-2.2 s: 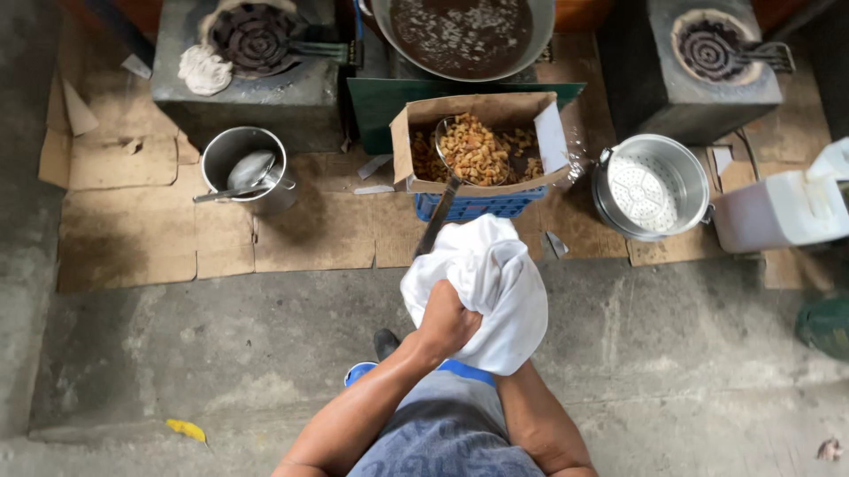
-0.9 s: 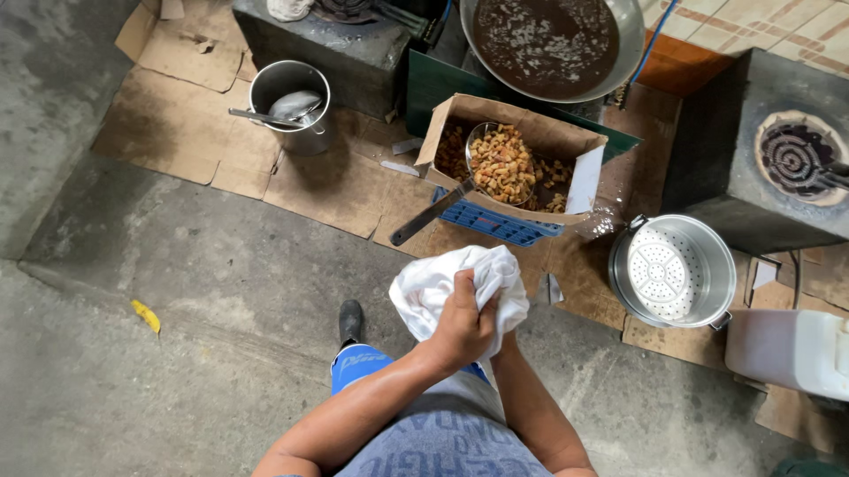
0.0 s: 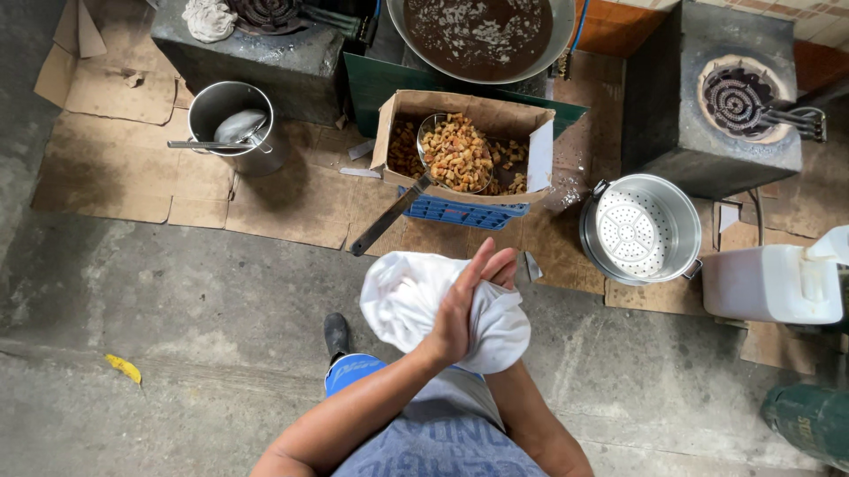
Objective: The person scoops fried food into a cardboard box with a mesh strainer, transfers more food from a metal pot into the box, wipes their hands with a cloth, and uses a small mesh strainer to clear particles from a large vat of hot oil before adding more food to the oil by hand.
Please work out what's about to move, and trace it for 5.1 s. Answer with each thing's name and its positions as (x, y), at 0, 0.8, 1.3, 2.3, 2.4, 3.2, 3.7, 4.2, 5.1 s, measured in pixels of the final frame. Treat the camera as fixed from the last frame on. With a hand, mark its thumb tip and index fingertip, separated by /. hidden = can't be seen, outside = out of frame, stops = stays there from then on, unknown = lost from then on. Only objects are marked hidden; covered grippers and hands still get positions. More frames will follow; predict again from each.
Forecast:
white cloth: (444, 307) (484, 300) (491, 327) (255, 296) (248, 292) (160, 177) (93, 48) outside (108, 85)
left hand: (456, 279)/(488, 241) (516, 306)/(504, 246) (489, 334)/(497, 315) (258, 288)/(260, 277) (244, 284)/(246, 274) (174, 173)/(163, 162) (86, 112)/(98, 113) outside (144, 46)/(151, 53)
right hand: (501, 279)/(495, 241) (508, 276)/(496, 232) (474, 279)/(468, 256) (238, 298)/(240, 282) (230, 290)/(241, 287) (187, 207)/(171, 148) (108, 41)/(92, 8) outside (262, 115)/(271, 110)

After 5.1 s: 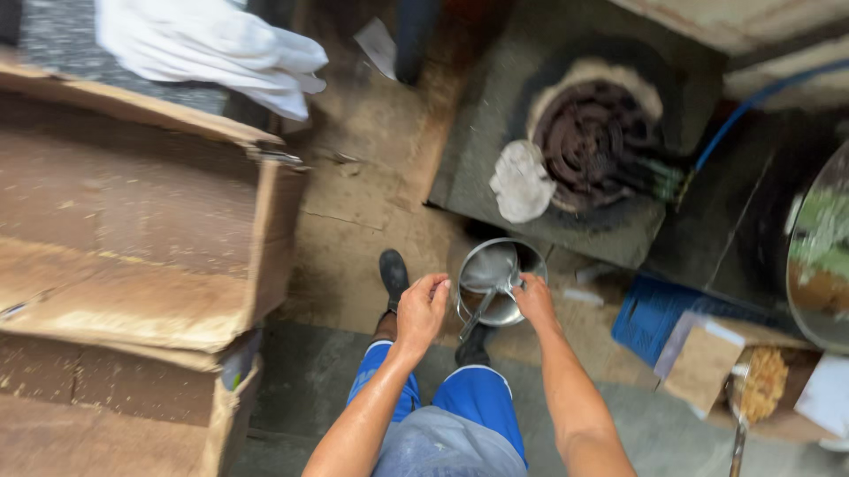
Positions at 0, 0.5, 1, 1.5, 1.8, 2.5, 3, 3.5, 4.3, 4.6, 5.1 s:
small fine-mesh strainer: (490, 270) (490, 270) (474, 262) (587, 277) (746, 318) outside (839, 268) (799, 227) (816, 206) outside outside
left hand: (446, 281)/(444, 275) (462, 325)/(459, 324) (458, 335)/(454, 334) (506, 355)/(502, 349) (554, 358)/(548, 351) (745, 337)/(741, 330) (776, 324)/(771, 320) (752, 321)/(746, 314) (758, 323)/(750, 317) stops
right hand: (514, 283)/(522, 269) (509, 333)/(510, 316) (502, 331)/(502, 315) (559, 412)/(560, 393) (641, 445)/(643, 423) (803, 386)/(828, 382) (749, 336)/(767, 325) (727, 304)/(734, 292) (742, 301)/(748, 288) (779, 329)/(794, 320) (806, 357)/(827, 351)

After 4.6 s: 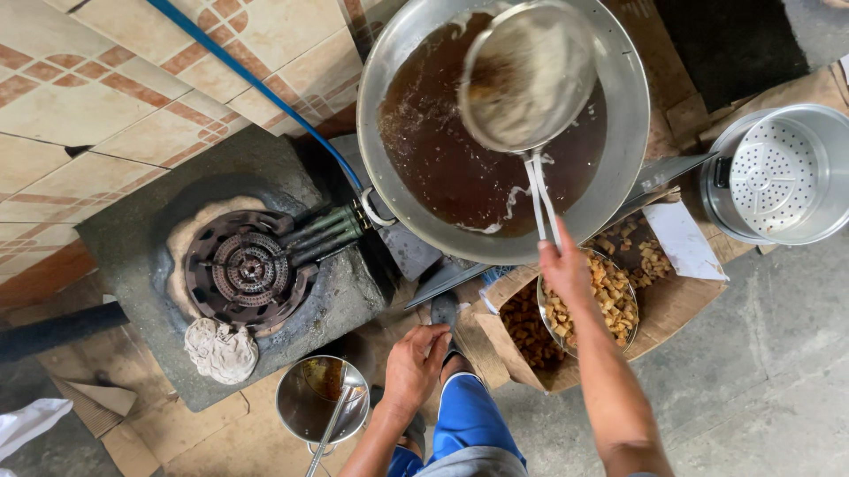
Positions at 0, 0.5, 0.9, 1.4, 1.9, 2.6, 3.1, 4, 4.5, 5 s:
small fine-mesh strainer: (528, 80) (620, 58) (553, 81) (477, 93) (440, 123) (600, 74) (604, 81) (484, 136) (442, 126) (443, 116)
left hand: (446, 338)/(445, 329) (449, 338)/(447, 329) (445, 333)/(443, 325) (441, 335)/(438, 328) (463, 290)/(461, 282) (484, 258)/(476, 224) (492, 274)/(483, 236) (459, 292)/(445, 259) (451, 293)/(437, 259) (448, 294)/(434, 260)
right hand: (541, 245)/(553, 213) (625, 209)/(640, 180) (563, 204)/(571, 178) (494, 211)/(499, 186) (482, 248)/(486, 221) (598, 235)/(617, 211) (644, 223)/(650, 189) (503, 240)/(507, 215) (477, 244)/(481, 216) (474, 237)/(477, 210)

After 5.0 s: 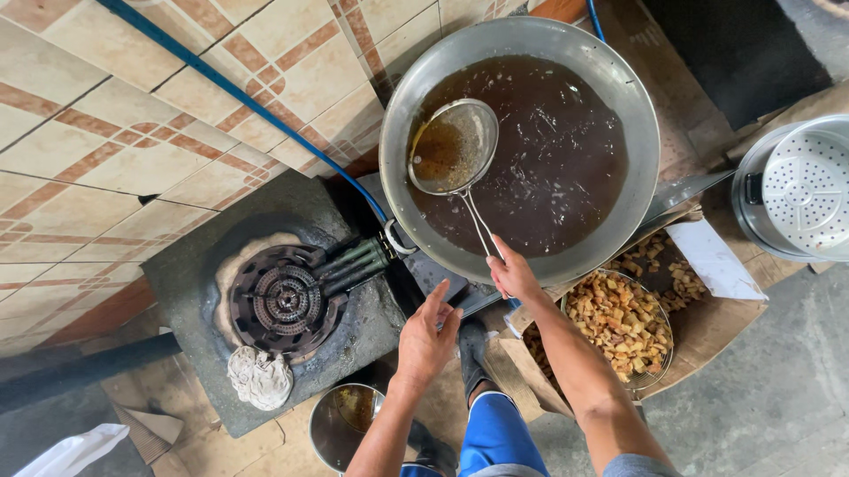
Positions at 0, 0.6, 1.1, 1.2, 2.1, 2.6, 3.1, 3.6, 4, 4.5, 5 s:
small fine-mesh strainer: (452, 148) (444, 150) (445, 162) (458, 156) (484, 185) (483, 179) (649, 106) (582, 154) (515, 165) (446, 156) (433, 147)
left hand: (459, 313)/(445, 281) (455, 314)/(440, 283) (456, 316)/(442, 285) (456, 315)/(442, 284) (460, 321)/(447, 289) (457, 322)/(442, 289) (455, 326)/(442, 293) (445, 332)/(427, 296) (434, 336)/(415, 300) (430, 332)/(411, 294) (429, 338)/(407, 300)
right hand: (489, 260)/(491, 234) (492, 263)/(495, 237) (500, 278)/(503, 251) (506, 283)/(510, 253) (538, 310)/(544, 283) (541, 306)/(544, 276) (658, 251)/(673, 228) (614, 263)/(620, 237) (548, 266)/(552, 242) (487, 258)/(490, 234) (473, 253)/(477, 228)

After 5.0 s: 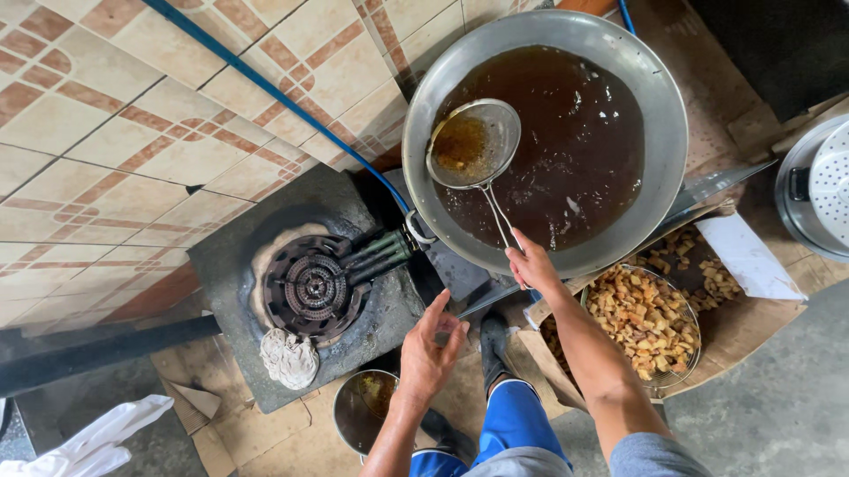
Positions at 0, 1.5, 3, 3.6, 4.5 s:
small fine-mesh strainer: (474, 144) (472, 187) (520, 189) (388, 285) (394, 374)
left hand: (464, 328)/(444, 291) (457, 357)/(437, 319) (504, 325)/(486, 295) (473, 452)/(438, 423) outside/(446, 471)
right hand: (507, 251)/(512, 227) (523, 302)/(525, 272) (545, 330)/(546, 301) (498, 440)/(491, 399) (476, 391)/(450, 385)

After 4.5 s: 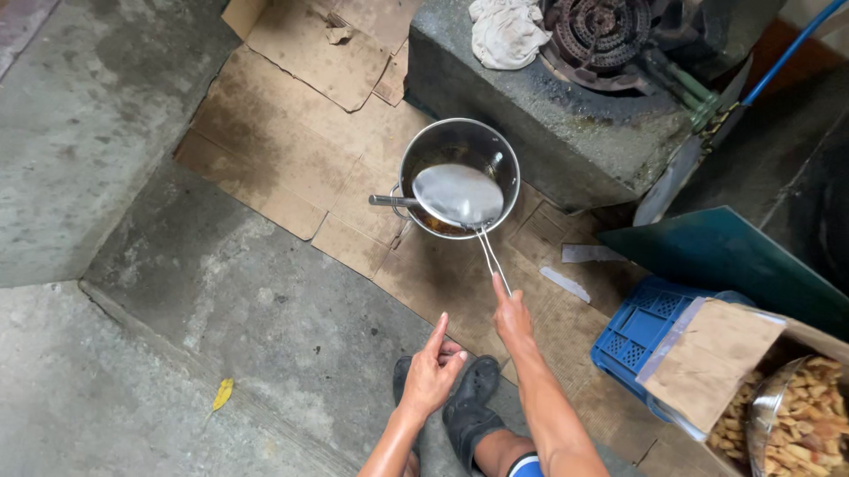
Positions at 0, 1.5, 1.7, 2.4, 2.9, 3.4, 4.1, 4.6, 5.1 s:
small fine-mesh strainer: (458, 197) (470, 178) (492, 178) stops
large long-handled wire skimmer: (803, 424) (803, 424) (803, 424) (803, 424) outside outside outside outside outside
scoopful of fried food pieces: (809, 424) (809, 424) (809, 424) (809, 424) outside outside outside outside outside
left hand: (462, 356)/(443, 314) (480, 348)/(463, 307) (499, 359)/(489, 313) outside outside outside outside outside outside
right hand: (503, 306)/(495, 272) (476, 270)/(475, 266) (484, 293)/(486, 285) outside outside outside outside outside outside

